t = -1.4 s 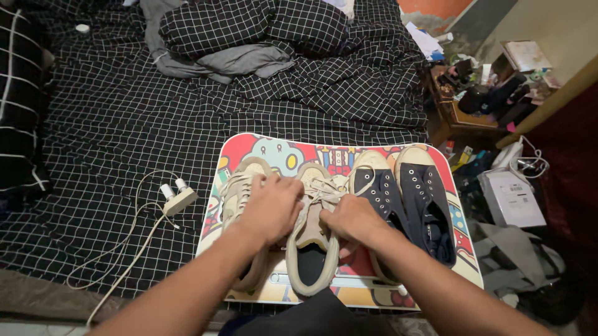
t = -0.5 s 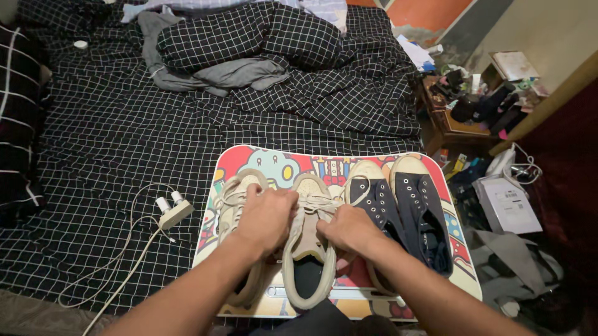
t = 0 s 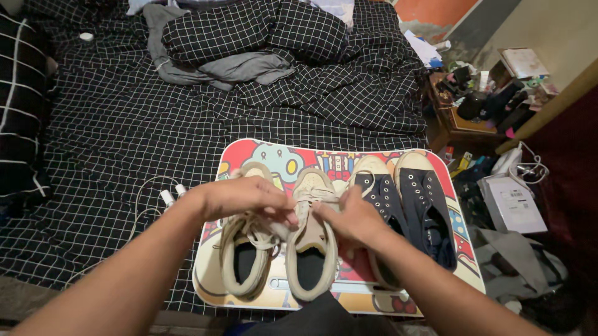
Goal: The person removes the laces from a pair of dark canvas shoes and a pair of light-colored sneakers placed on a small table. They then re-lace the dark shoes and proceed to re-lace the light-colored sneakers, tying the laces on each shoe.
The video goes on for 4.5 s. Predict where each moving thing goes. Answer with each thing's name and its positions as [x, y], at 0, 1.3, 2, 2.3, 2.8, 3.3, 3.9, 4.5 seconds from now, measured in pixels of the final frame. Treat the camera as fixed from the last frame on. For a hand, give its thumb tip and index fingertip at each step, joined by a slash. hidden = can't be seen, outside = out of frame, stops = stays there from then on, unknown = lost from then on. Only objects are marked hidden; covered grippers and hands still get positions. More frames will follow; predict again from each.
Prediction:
beige sneaker: [312, 233] [314, 233] [310, 235] [310, 233] [312, 241] [310, 236] [305, 230] [305, 224]
off-white shoelace: [311, 200] [316, 204] [312, 203] [308, 203] [313, 207] [316, 202] [321, 193] [325, 185]
left hand: [282, 199]/[282, 214] [309, 208]/[293, 203] [299, 219]/[281, 219] [298, 218]/[283, 219] [306, 226]/[294, 223] [305, 223]/[294, 221] [301, 205]/[289, 205] [296, 199]/[282, 197]
right hand: [314, 205]/[347, 197] [320, 197]/[328, 197] [315, 196]/[322, 192] [311, 197]/[312, 196] [322, 194]/[323, 201] [321, 183]/[320, 193] [339, 172]/[331, 177] [347, 169]/[345, 164]

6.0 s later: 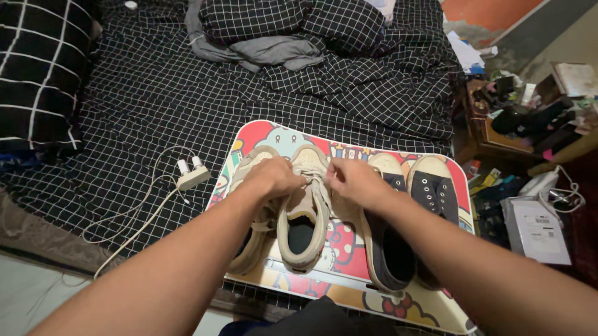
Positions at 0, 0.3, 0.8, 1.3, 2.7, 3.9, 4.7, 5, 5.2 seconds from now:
beige sneaker: [304, 205] [305, 206] [307, 206] [307, 204] [292, 202] [292, 210] [293, 210] [291, 216] [291, 215]
off-white shoelace: [318, 182] [341, 176] [319, 181] [343, 173] [304, 174] [308, 178] [302, 177] [294, 180] [295, 178]
left hand: [304, 182]/[290, 177] [300, 183]/[287, 182] [304, 185]/[290, 178] [300, 181]/[290, 175] [292, 165]/[290, 162] [301, 172]/[294, 176] [292, 150]/[294, 149] [282, 150]/[277, 141] [264, 158]/[269, 134]
right hand: [325, 181]/[329, 178] [384, 146]/[389, 149] [326, 178]/[329, 170] [400, 149]/[407, 152] [299, 187]/[313, 189] [302, 194]/[316, 209] [303, 200]/[325, 208] [304, 204]/[322, 211] [306, 202]/[321, 215]

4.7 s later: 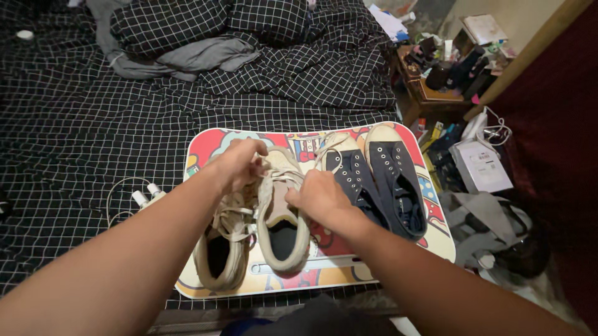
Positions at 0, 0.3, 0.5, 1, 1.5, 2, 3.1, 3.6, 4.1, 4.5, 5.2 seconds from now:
off-white shoelace: [280, 175] [274, 179] [274, 177] [276, 173] [278, 174] [273, 171] [280, 176] [269, 175] [280, 175] [280, 176] [281, 191]
left hand: [265, 150]/[266, 149] [255, 152]/[247, 145] [239, 165]/[237, 140] [242, 154]/[240, 133] [258, 185]/[256, 178] [224, 162]/[215, 139] [265, 180]/[266, 171] [173, 141]/[170, 130] [259, 181]/[262, 162] [268, 174]/[266, 172] [270, 162]/[274, 176]
right hand: [290, 195]/[311, 198] [291, 199]/[310, 201] [293, 197]/[310, 205] [291, 195]/[310, 204] [290, 195]/[307, 201] [290, 190]/[305, 206] [287, 194]/[303, 205] [291, 195]/[307, 208] [290, 189]/[307, 169] [288, 185]/[296, 184] [291, 185]/[289, 187]

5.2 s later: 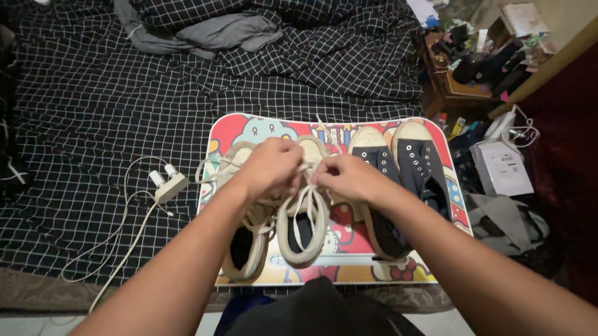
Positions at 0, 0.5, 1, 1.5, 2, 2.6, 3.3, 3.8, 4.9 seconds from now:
off-white shoelace: [307, 185] [310, 179] [317, 187] [315, 182] [315, 180] [316, 169] [320, 165] [320, 174] [334, 157]
left hand: [300, 155]/[302, 169] [297, 156]/[304, 154] [300, 161]/[299, 155] [311, 174]/[297, 149] [306, 176]/[296, 152] [304, 174]/[295, 150] [297, 171]/[294, 159] [299, 172]/[293, 156] [295, 172]/[288, 156]
right hand: [319, 179]/[316, 181] [325, 167]/[328, 177] [337, 182]/[337, 184] [313, 157]/[317, 155] [322, 160]/[320, 153] [318, 140]/[320, 138] [351, 147]/[349, 142] [338, 168]/[337, 169] [437, 96]/[434, 101]

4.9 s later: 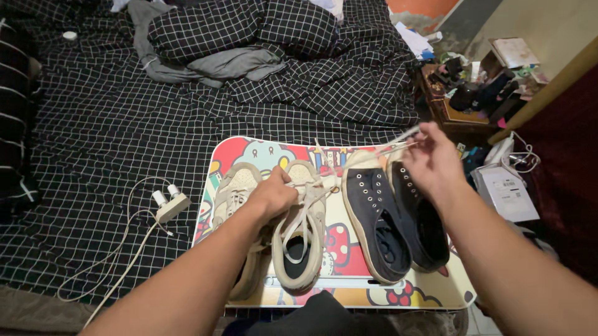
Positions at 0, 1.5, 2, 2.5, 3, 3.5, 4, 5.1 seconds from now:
off-white shoelace: [329, 181] [313, 193] [305, 197] [295, 196] [301, 201] [303, 200] [293, 187] [305, 181]
left hand: [290, 195]/[284, 179] [293, 198]/[286, 180] [291, 183]/[287, 177] [274, 160]/[277, 157] [295, 176]/[286, 175] [297, 181]/[286, 183] [284, 163]/[270, 181] [293, 177]/[281, 191]
right hand: [426, 124]/[424, 129] [340, 164]/[343, 168] [323, 177]/[328, 177] [308, 195]/[326, 201] [307, 194]/[324, 202] [311, 193]/[326, 198] [312, 194]/[330, 181] [308, 209]/[335, 179]

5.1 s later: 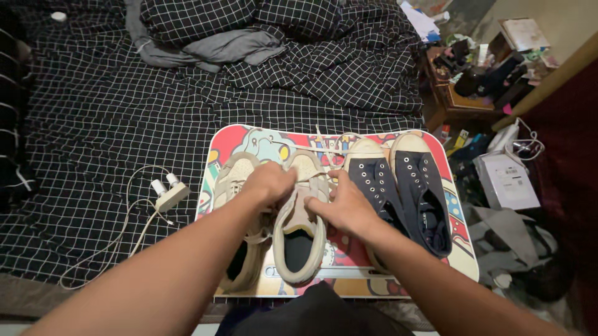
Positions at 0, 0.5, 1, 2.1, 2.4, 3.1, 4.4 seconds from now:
beige sneaker: [300, 217] [300, 219] [300, 218] [301, 231] stops
off-white shoelace: [305, 175] [293, 156] [277, 142] [300, 119] [265, 145] [284, 112] [236, 52]
left hand: [292, 171]/[280, 184] [289, 149]/[271, 168] [214, 82]/[218, 91] [249, 51]/[269, 51] [248, 62]/[267, 59] [260, 61]/[290, 53] outside
right hand: [308, 203]/[335, 172] [309, 204]/[335, 174] [309, 203]/[329, 185] [323, 146]/[318, 156] [281, 190]/[281, 202] [301, 125]/[296, 133] [281, 104]/[270, 115]

